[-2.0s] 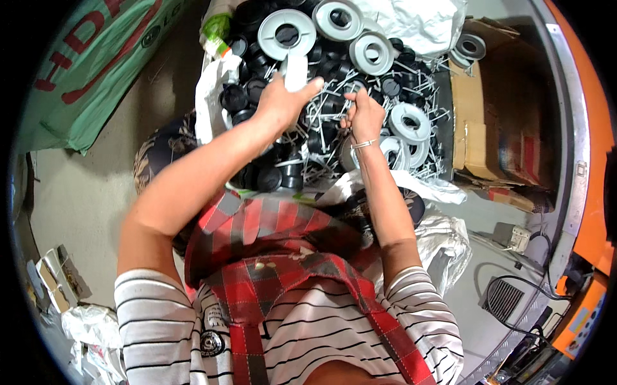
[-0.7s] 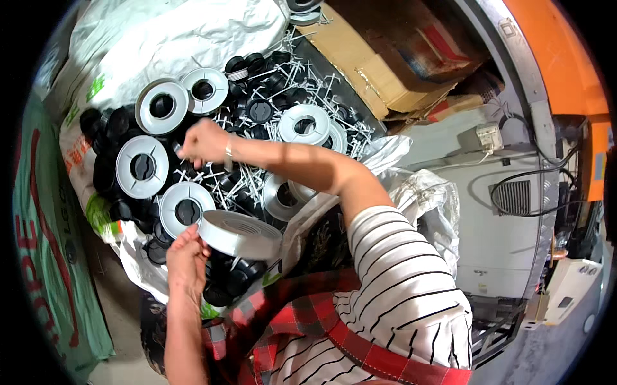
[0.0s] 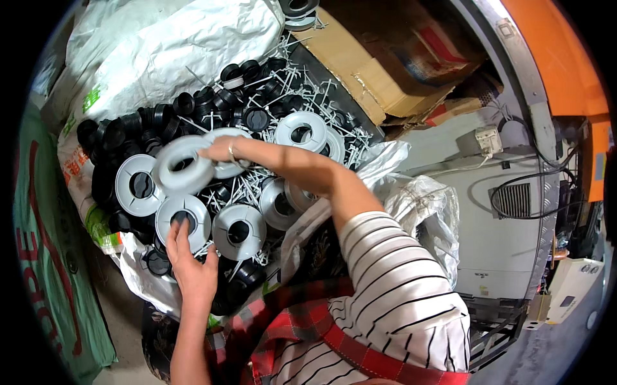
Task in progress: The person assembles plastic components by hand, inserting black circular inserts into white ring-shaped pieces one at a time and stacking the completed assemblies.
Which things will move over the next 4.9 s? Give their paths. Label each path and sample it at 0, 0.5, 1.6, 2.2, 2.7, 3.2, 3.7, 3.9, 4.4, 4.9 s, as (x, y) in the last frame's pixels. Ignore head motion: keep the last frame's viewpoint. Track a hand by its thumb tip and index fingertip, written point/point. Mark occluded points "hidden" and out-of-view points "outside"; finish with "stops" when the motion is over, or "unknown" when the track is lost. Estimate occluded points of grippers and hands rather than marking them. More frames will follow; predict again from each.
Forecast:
white plastic ring: (183, 166) (215, 211) (138, 224) (202, 216) (219, 225) (197, 216) (132, 230) stops
white plastic ring: (239, 231) (239, 231) (239, 231) (239, 231) (239, 231) (239, 231) (243, 259) (240, 242) (181, 229) (213, 239)
white plastic ring: (228, 154) (249, 216) stops
black circular insert: hidden hidden hidden (213, 205) (229, 211) (175, 221) (131, 229) stops
black circular insert: hidden hidden hidden hidden hidden hidden hidden hidden (211, 163) (228, 224)
left hand: (210, 248)/(186, 221) (200, 239)/(209, 235) (131, 229)/(138, 224) (188, 232)/(199, 222) (207, 248)/(218, 230) (218, 261)/(208, 234) (229, 279)/(211, 243) (239, 287)/(232, 259) (187, 233)/(183, 226) (195, 241)/(210, 230)
right hand: (197, 155)/(216, 158) (237, 209)/(253, 217) (235, 152)/(241, 139) (222, 247)/(204, 201) (233, 254)/(224, 207) (220, 231)/(213, 206) (245, 255)/(244, 234) (232, 217)/(249, 218) (215, 154)/(221, 148) (238, 245)/(214, 200)

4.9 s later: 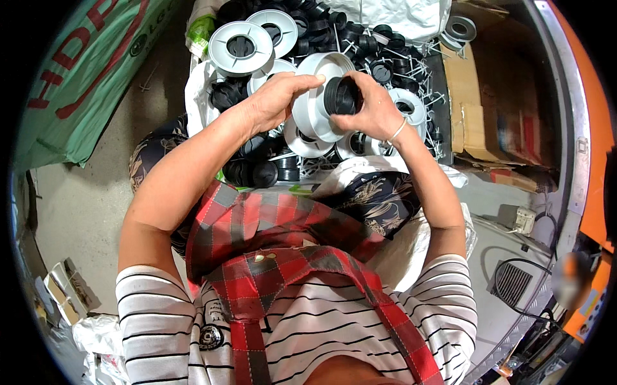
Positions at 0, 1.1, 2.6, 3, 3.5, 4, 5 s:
white plastic ring: (320, 96) (284, 68) (280, 133) stops
white plastic ring: (308, 138) (310, 133) (323, 99) (324, 115) (323, 80) (305, 141) (305, 141)
white plastic ring: (406, 107) (406, 107) (406, 107) (406, 107) (406, 107) (399, 105) (293, 68)
black circular insert: (342, 96) (280, 66) hidden hidden hidden hidden hidden
black circular insert: hidden hidden (340, 101) (341, 119) (322, 129) (306, 138) (306, 138)
left hand: (321, 77)/(330, 86) (300, 99)/(283, 63) (329, 78)/(334, 88) (330, 84)/(336, 99) (326, 114)/(315, 78) (317, 105)/(302, 95) (304, 64)/(300, 66)
right hand: (335, 116)/(347, 74) (315, 132)/(329, 110) (337, 107)/(351, 76) (345, 134)/(338, 97) (340, 104)/(332, 116) (386, 104)/(398, 105) (345, 76)/(346, 75)

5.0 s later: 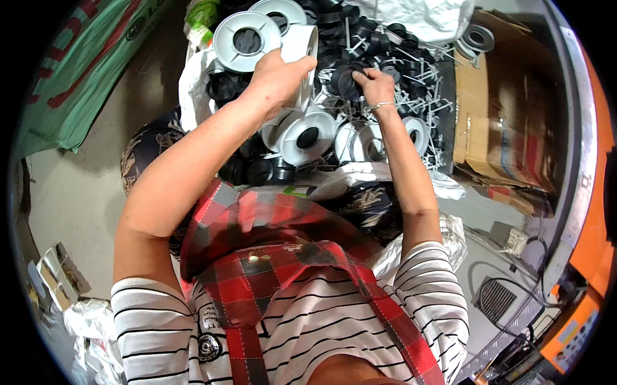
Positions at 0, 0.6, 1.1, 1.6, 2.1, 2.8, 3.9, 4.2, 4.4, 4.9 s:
white plastic ring: (300, 65) (335, 111) (332, 108) (334, 85) (238, 129) stops
white plastic ring: (369, 143) (369, 143) (369, 143) (369, 143) (352, 89) (327, 21) (345, 89) (283, 83) (281, 70) (281, 70)
white plastic ring: (349, 141) (349, 141) (349, 141) (349, 141) (349, 141) (349, 141) (349, 141) (360, 143) (368, 131) (363, 79)
black circular insert: (349, 81) (358, 129) (353, 119) hidden hidden (266, 101) stops
black circular insert: hidden hidden hidden hidden hidden (381, 66) (353, 91) (275, 79) (282, 76) (282, 76)
left hand: (313, 63)/(308, 64) (340, 81)/(341, 95) (345, 83)/(351, 92) (335, 124)/(326, 84) (351, 96)/(346, 93) (333, 45)/(316, 45) (357, 88)/(352, 82) (309, 117)/(306, 76) (327, 117)/(316, 86) (354, 109)/(353, 76)
right hand: (354, 76)/(356, 74) (352, 134)/(349, 91) (348, 124)/(355, 91) (377, 103)/(381, 105) (358, 94)/(362, 79) (368, 65)/(385, 59) (368, 88)/(355, 103) (368, 137)/(382, 120) (378, 130)/(391, 118) (359, 73)/(361, 59)

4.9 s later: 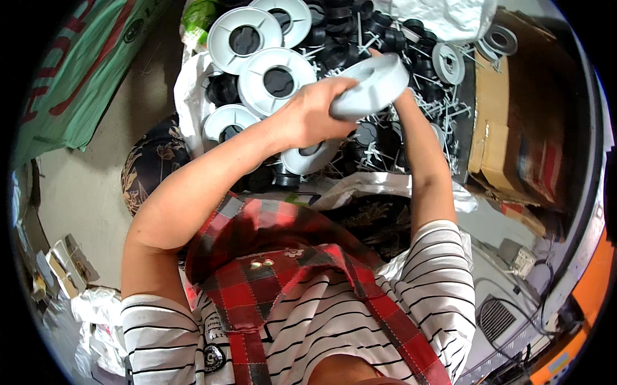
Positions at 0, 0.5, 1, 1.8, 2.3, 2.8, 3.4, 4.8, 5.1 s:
white plastic ring: (369, 87) (314, 36) (314, 48) (353, 112) (294, 78) (282, 79) stops
white plastic ring: (435, 138) (435, 138) (435, 138) (429, 145) (428, 148) (384, 96) (329, 104) (326, 102) (296, 72)
black circular insert: hidden (371, 67) (372, 68) (369, 118) (291, 81) (287, 83) (287, 83) (287, 83) hidden
black circular insert: hidden hidden hidden hidden hidden hidden (395, 113) (348, 109) (320, 72)
left hand: (356, 123)/(357, 84) (342, 59)/(319, 45) (336, 56)/(330, 61) (361, 101)/(370, 109) (321, 133)/(310, 80) (344, 103)/(337, 104) (340, 91)/(342, 99) (343, 131)/(349, 108) (311, 67)/(311, 63)
right hand: (371, 73)/(373, 57) (373, 73)/(379, 58) (380, 61)/(384, 58) (377, 116)/(371, 118) (405, 111)/(418, 111) (375, 137)/(386, 112) (404, 110)/(408, 110) (350, 122)/(355, 116) (379, 66)/(355, 77)

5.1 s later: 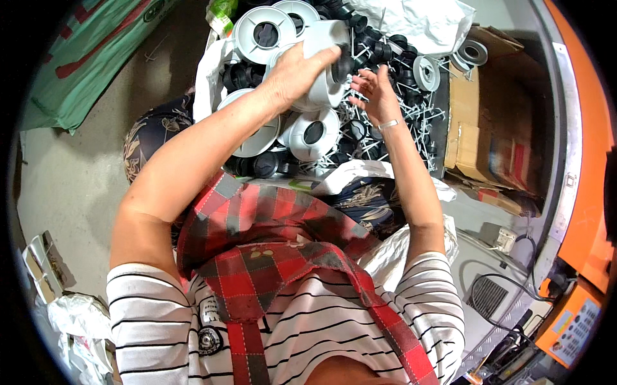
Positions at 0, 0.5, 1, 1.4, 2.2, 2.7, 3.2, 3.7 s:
white plastic ring: hidden (290, 91) (300, 91) (485, 35) hidden hidden hidden hidden
white plastic ring: (265, 35) (265, 35) (265, 35) (265, 35) (265, 35) (265, 35) (298, 49) (305, 37)
white plastic ring: (293, 130) (293, 130) (293, 130) (293, 130) (293, 130) (300, 103) (326, 102) (344, 33)
white plastic ring: (313, 134) (313, 134) (313, 134) (313, 134) (313, 134) (308, 130) (313, 119) (341, 51)
white plastic ring: (248, 122) (248, 122) (248, 122) (248, 122) (248, 122) (244, 131) (309, 143) (355, 55)
white plastic ring: hidden (297, 83) (310, 87) (484, 74) hidden hidden hidden hidden
white plastic ring: (286, 72) (304, 74) (323, 83) (496, 140) hidden hidden hidden hidden
white plastic ring: (325, 60) (312, 58) (341, 76) (472, 172) hidden hidden hidden hidden
black circular insert: (265, 35) (265, 35) (265, 35) (265, 35) (265, 35) (265, 35) (298, 50) hidden
black circular insert: (246, 124) (246, 124) (246, 124) (246, 124) (246, 124) (240, 131) (308, 143) (359, 54)
black circular insert: (341, 64) (319, 54) (350, 75) hidden hidden hidden hidden hidden
left hand: (339, 57)/(332, 57) (282, 50)/(280, 66) (308, 55)/(302, 68) (484, 107)/(442, 16) (238, 70)/(224, 43) (243, 123)/(262, 96) (293, 45)/(285, 21) (299, 22)/(267, 26)
right hand: (379, 68)/(355, 77) (332, 66)/(322, 67) (350, 80)/(337, 78) (468, 160)/(482, 107) (337, 104)/(339, 60) (300, 123)/(304, 79) (321, 131)/(326, 99) (359, 64)/(348, 62)

